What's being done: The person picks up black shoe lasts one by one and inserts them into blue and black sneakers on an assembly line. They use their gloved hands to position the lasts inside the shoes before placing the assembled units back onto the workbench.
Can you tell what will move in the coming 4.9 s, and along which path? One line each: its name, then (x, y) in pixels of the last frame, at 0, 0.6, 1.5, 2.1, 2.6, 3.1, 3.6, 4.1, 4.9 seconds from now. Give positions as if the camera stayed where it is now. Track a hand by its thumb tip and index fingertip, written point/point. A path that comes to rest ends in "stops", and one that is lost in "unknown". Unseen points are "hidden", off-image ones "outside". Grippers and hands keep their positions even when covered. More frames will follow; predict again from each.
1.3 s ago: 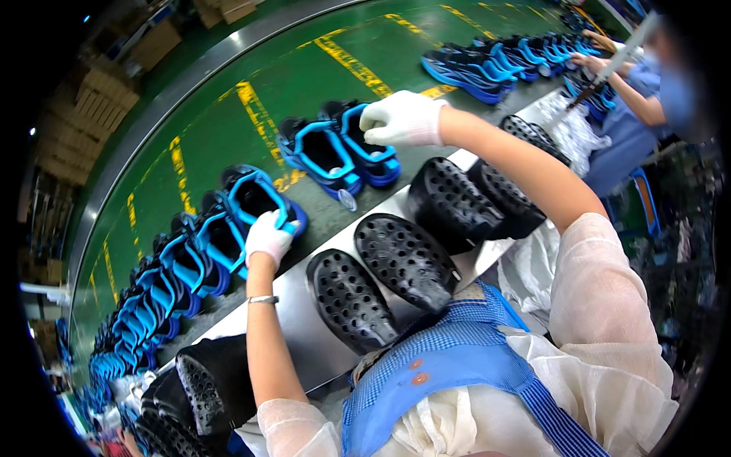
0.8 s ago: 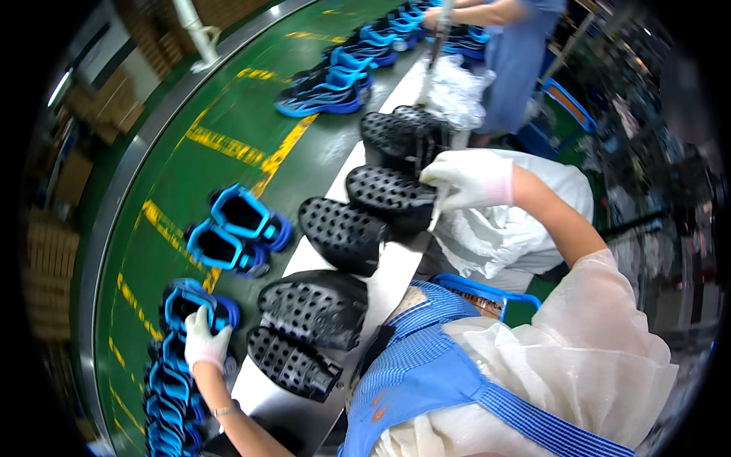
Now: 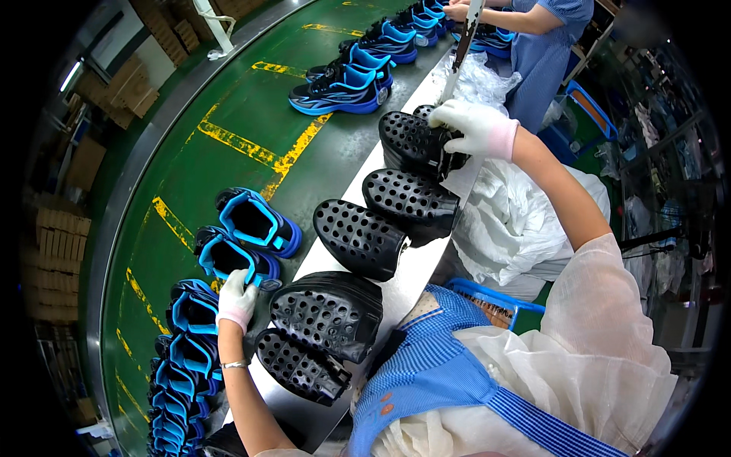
blue and black sneaker with round tag: (234, 258) (234, 257) (194, 275) (225, 265) (224, 263) (224, 262) (229, 258) (234, 269) (227, 270)
black perforated shoe last: (413, 135) (426, 129) (223, 286) (229, 252) hidden hidden hidden hidden hidden
black perforated shoe last: hidden hidden (406, 133) (406, 133) (406, 133) (406, 133) (406, 133) (425, 117) (450, 109)
left hand: (252, 285)/(251, 276) (258, 288)/(248, 270) (182, 286)/(192, 271) (260, 273)/(259, 271) (280, 274)/(273, 269) (282, 273)/(273, 272) (276, 271)/(269, 278) (226, 272)/(213, 278) (213, 278)/(198, 286)
right hand: (450, 145)/(436, 124) (467, 148)/(456, 123) (234, 301)/(224, 269) (232, 250)/(239, 233) (239, 260)/(237, 255) (234, 256)/(233, 253) (234, 256)/(238, 244) (442, 98)/(441, 95) (485, 106)/(483, 92)

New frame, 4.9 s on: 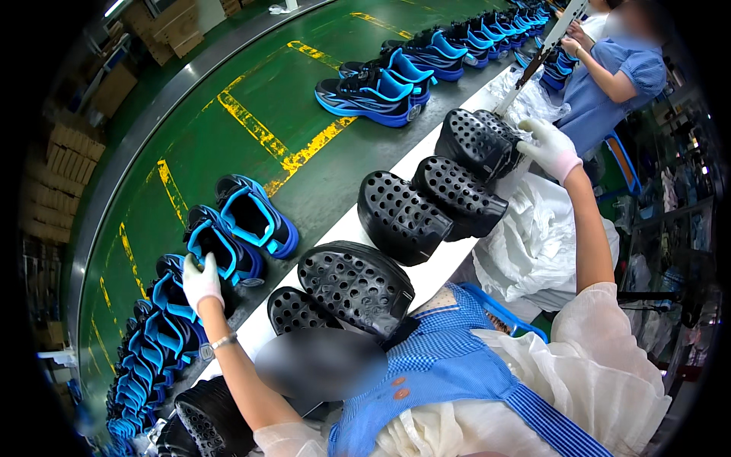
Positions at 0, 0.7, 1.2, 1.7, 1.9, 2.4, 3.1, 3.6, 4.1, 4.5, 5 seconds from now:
blue and black sneaker with round tag: (223, 246) (203, 256) (203, 263) stops
blue and black sneaker: (257, 216) (257, 216) (257, 216) (257, 216) (236, 221) (245, 215) (242, 220) (247, 220) (248, 223) (237, 230) (242, 218)
black perforated shoe last: (483, 137) (527, 102) (267, 216) (249, 234) (265, 224) (242, 213) hidden hidden hidden hidden hidden
pair of blue and black sneakers: (372, 94) (372, 94) (372, 94) (372, 94) (372, 94) (372, 94) (372, 94) (362, 104) (306, 156) stops
left hand: (207, 254)/(191, 257) (247, 241)/(238, 241) (238, 214)/(261, 190) (226, 234)/(244, 220) (279, 248)/(268, 235) (282, 232)/(280, 226) (287, 232)/(280, 240) (289, 232)/(282, 245) (287, 236)/(277, 243) (262, 257)/(244, 244) (271, 240)/(254, 217)
right hand: (520, 143)/(520, 128) (545, 122)/(546, 106) (338, 194)/(303, 168) (270, 237)/(283, 214) (280, 219)/(294, 198) (247, 210)/(259, 198) (241, 224)/(248, 214) (384, 100)/(392, 91) (315, 156)/(321, 149) (496, 112)/(490, 104) (518, 135)/(513, 117)

